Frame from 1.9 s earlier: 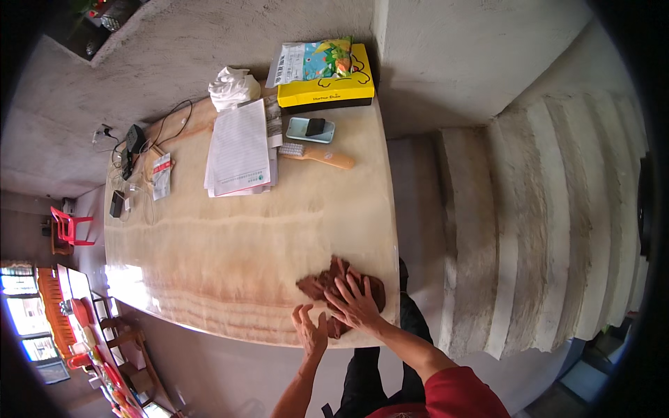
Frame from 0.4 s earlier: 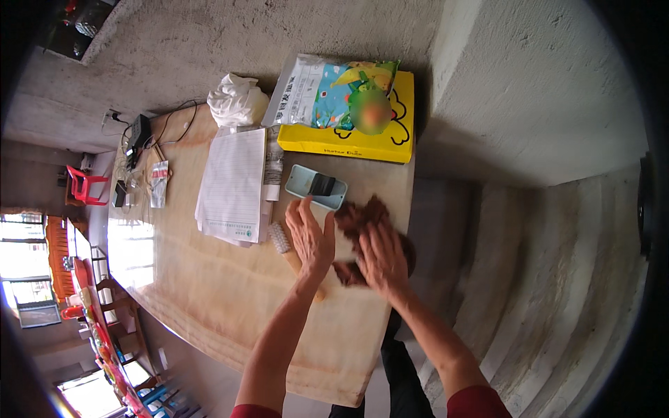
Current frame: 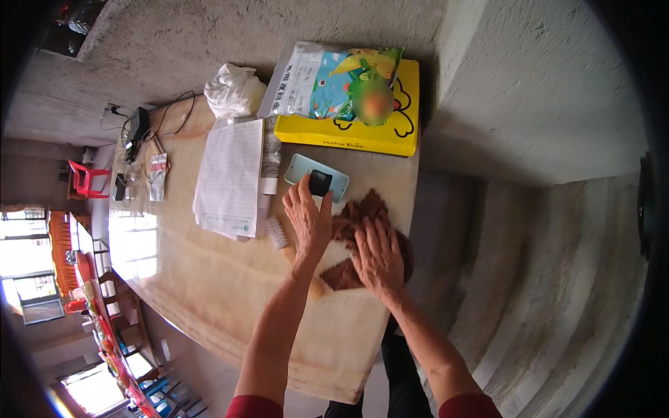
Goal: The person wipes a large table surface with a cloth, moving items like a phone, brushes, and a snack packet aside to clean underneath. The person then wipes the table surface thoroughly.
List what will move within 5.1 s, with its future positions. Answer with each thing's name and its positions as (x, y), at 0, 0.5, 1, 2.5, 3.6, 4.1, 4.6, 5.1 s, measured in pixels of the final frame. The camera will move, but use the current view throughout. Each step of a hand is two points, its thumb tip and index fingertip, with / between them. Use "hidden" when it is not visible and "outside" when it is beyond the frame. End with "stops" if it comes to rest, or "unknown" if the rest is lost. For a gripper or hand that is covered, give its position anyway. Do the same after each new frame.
brown cloth: (365, 232) (366, 263) (272, 347) outside outside (313, 397) (330, 330) (388, 288)
small black gadget: (320, 183) (292, 294) hidden (225, 402) hidden (299, 355) (306, 286) (305, 213)
left hand: (327, 197)/(307, 177) (283, 299)/(290, 285) (287, 348)/(299, 333) (202, 387)/(218, 386) (231, 389)/(244, 389) (288, 335)/(308, 345) (291, 271)/(296, 271) (312, 210)/(302, 203)
right hand: (354, 254)/(360, 229) (364, 284)/(365, 266) (279, 351)/(275, 344) outside/(234, 415) (247, 410)/(255, 401) (301, 367)/(301, 368) (326, 319)/(329, 314) (391, 287)/(394, 284)

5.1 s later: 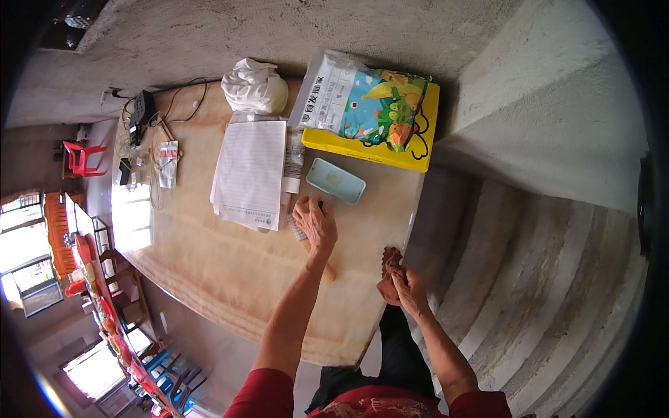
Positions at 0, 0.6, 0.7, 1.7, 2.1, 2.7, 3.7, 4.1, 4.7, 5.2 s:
brown cloth: (390, 275) (400, 274) (400, 273) (293, 329) (253, 409) (262, 401) outside outside outside outside
light blue scrub brush: (336, 181) (338, 186) (338, 202) (302, 323) (257, 376) (260, 383) (235, 375) (224, 402) (266, 415) outside
left hand: (327, 205)/(318, 198) (332, 193)/(326, 196) (331, 208)/(328, 213) (275, 328)/(295, 313) (259, 380)/(255, 356) (242, 382)/(260, 371) (223, 371)/(239, 363) (220, 402)/(244, 395) (253, 409)/(276, 404) (261, 411)/(280, 413)
right hand: (393, 275)/(395, 271) (407, 276)/(412, 278) (407, 264)/(409, 263) (305, 359)/(300, 351) (259, 407)/(247, 403) (269, 407)/(259, 403) outside outside outside outside

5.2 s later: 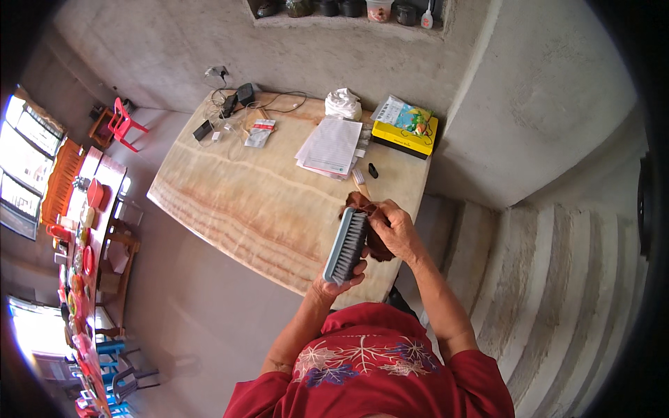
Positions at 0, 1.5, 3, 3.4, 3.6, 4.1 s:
brown cloth: (369, 223) (357, 240) hidden hidden hidden (359, 236)
light blue scrub brush: (346, 247) (339, 239) (340, 239) (349, 242) (344, 246) (359, 241)
left hand: (338, 245)/(360, 238) (337, 228)/(338, 220) (355, 243)/(336, 222) (361, 248)/(344, 224) (356, 251)/(339, 227) (361, 241)/(357, 223)
right hand: (370, 215)/(365, 208) (356, 244)/(353, 231) (355, 226)/(354, 218) (362, 231)/(363, 227) (362, 241)/(363, 236) (396, 241)/(396, 234)

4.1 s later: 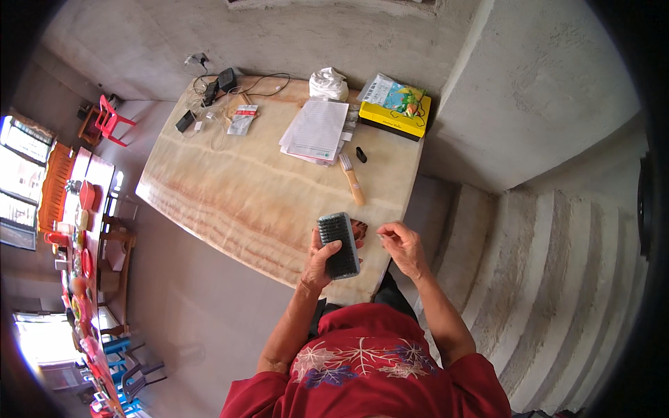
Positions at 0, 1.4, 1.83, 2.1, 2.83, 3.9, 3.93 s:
brown cloth: (359, 231) (359, 231) (359, 231) (359, 231) (342, 231) (291, 212) (292, 216)
light blue scrub brush: (339, 246) (388, 156) (375, 136) stops
wooden-handled brush: (352, 179) (352, 179) (352, 179) (352, 179) (310, 239) (304, 258) (298, 242)
left hand: (342, 243)/(339, 221) (345, 231)/(341, 232) (347, 215)/(341, 215) (355, 194)/(344, 197) (306, 248)/(310, 247) (290, 243)/(291, 236) (288, 242)/(294, 234)
right hand: (382, 239)/(382, 232) (393, 159)/(392, 166) (389, 135)/(390, 142) (394, 150)/(401, 141) (342, 243)/(343, 239) (293, 239)/(293, 226) (295, 244)/(294, 232)

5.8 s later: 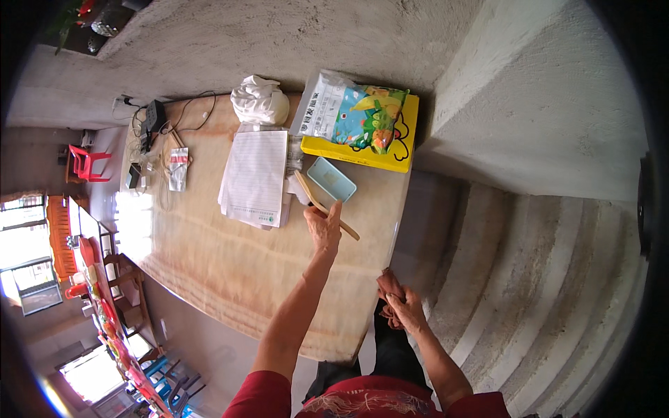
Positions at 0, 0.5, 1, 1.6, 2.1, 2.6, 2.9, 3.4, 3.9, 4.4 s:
brown cloth: (390, 292) (399, 295) (399, 297) (413, 303) (415, 306) (389, 293) (312, 307) (287, 270) (290, 269) (311, 322)
wooden-handled brush: (325, 209) (332, 186) (336, 181) stops
colorful snack packet: (351, 112) (351, 112) (351, 112) (354, 111) (322, 136) (300, 297) (297, 289) stops
left hand: (339, 203)/(330, 210) (337, 181)/(336, 190) (332, 173)/(321, 180) (344, 135)/(343, 141) (317, 162)/(313, 161) (292, 309)/(292, 309) (312, 313)/(289, 306) (329, 318)/(296, 307) (328, 317)/(294, 307) (312, 323)/(287, 310)
right hand: (391, 294)/(392, 295) (396, 299)/(400, 299) (398, 300)/(401, 299) (410, 302)/(414, 302) (413, 304)/(419, 303) (396, 291)/(393, 288) (321, 316)/(324, 310) (286, 265)/(287, 262) (288, 277)/(283, 271) (324, 325)/(318, 319)

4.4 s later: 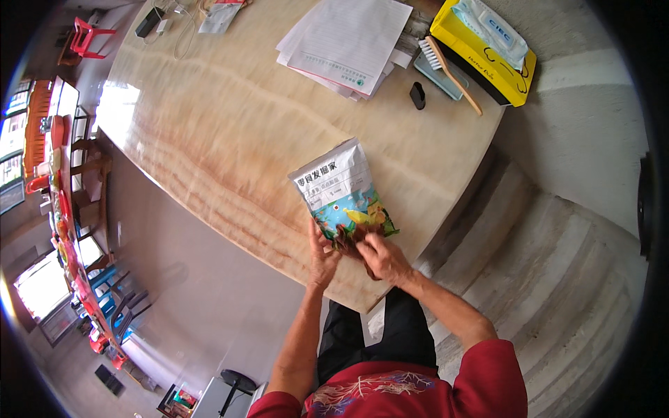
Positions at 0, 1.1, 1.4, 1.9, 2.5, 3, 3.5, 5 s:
brown cloth: (356, 241) (371, 197) (375, 200) (360, 160) (360, 244) (356, 165) (407, 219) (336, 237)
colorful snack packet: (343, 195) (335, 194) (336, 195) (338, 197) (348, 196) (346, 204) (374, 219) (357, 213)
left hand: (341, 246)/(310, 221) (353, 223)/(326, 218) (353, 223)/(324, 219) (324, 220)/(325, 222) (318, 223)/(320, 224) (320, 166)/(318, 152) (348, 213)/(352, 208) (351, 268)/(353, 262)
right hand: (367, 249)/(362, 240) (376, 191)/(379, 176) (372, 215)/(375, 197) (361, 183)/(361, 168) (371, 259)/(367, 258) (361, 186)/(363, 168) (419, 229)/(418, 219) (350, 254)/(344, 249)

